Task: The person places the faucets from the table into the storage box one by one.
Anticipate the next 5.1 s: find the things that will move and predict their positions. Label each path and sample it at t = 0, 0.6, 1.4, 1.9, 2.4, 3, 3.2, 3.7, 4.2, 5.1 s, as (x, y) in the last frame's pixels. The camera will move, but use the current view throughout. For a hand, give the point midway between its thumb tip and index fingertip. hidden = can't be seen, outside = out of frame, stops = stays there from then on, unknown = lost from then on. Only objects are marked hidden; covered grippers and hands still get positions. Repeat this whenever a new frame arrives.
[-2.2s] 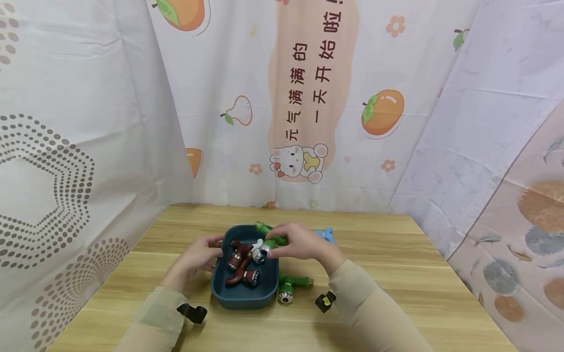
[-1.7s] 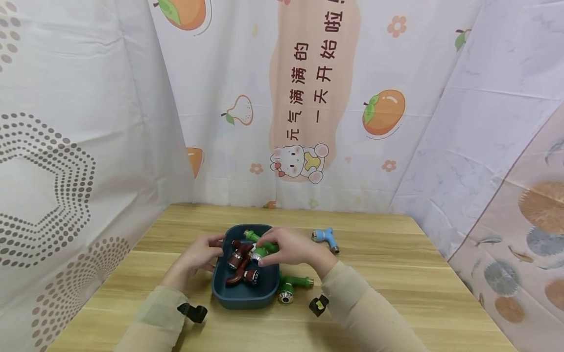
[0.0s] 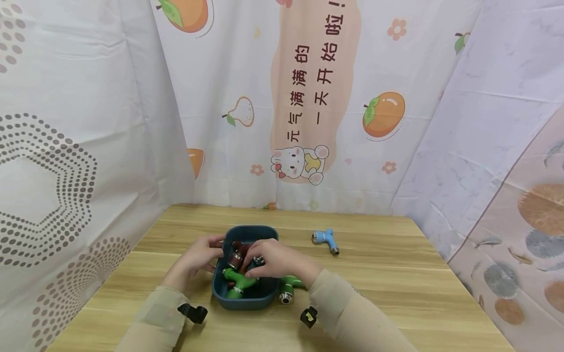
right hand: (241, 275) (249, 264) (278, 248) (289, 247) (296, 248) (300, 251) (301, 253) (300, 260) (300, 267) (299, 278)

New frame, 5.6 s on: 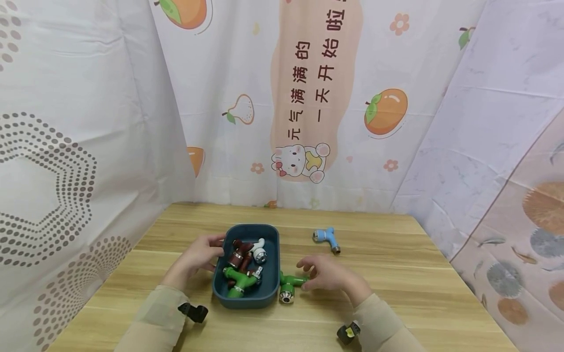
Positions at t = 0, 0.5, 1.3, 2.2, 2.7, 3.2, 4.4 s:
green faucet: (290, 284) (290, 284) (290, 283) (291, 279) (292, 273) (295, 266) (304, 256)
right hand: (297, 281) (295, 285) (294, 287) (296, 284) (297, 279) (301, 271) (309, 261)

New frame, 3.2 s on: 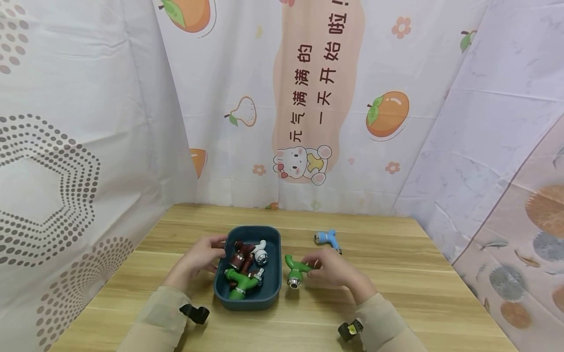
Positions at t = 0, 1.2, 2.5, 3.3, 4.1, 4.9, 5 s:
green faucet: (296, 268) (305, 258) (291, 241) (279, 232) (265, 228) (259, 231) (259, 231)
right hand: (303, 273) (310, 263) (295, 248) (285, 238) (270, 234) (264, 235) (264, 235)

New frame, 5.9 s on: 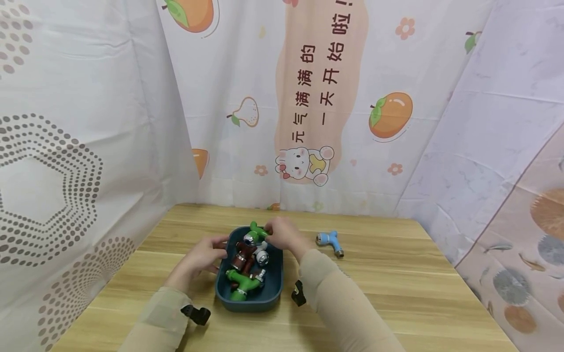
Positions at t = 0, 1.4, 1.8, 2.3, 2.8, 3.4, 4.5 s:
right hand: (262, 238) (267, 234) (271, 231) (282, 225) (292, 219) (303, 214) (328, 222)

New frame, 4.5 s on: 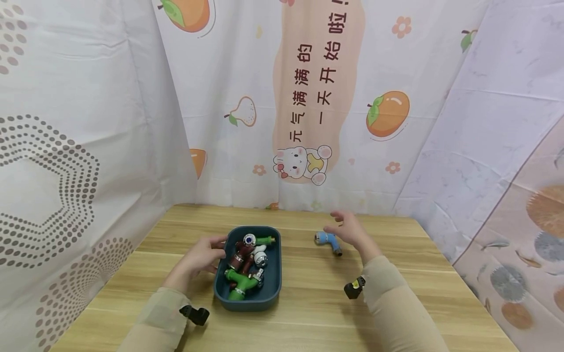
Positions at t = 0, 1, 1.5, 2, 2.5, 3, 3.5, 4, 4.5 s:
right hand: (326, 221) (334, 238) (335, 245) (333, 247) (331, 244) (331, 244) (332, 243) (333, 240) (333, 235)

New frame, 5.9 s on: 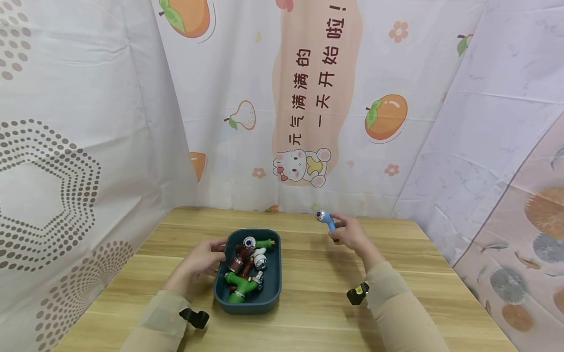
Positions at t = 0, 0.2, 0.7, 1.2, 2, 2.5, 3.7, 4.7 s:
light blue faucet: (327, 219) (325, 219) (317, 221) (308, 222) (290, 228) (278, 233) (252, 250) (245, 263)
right hand: (329, 224) (328, 224) (319, 226) (310, 228) (293, 235) (279, 239) (254, 256) (249, 264)

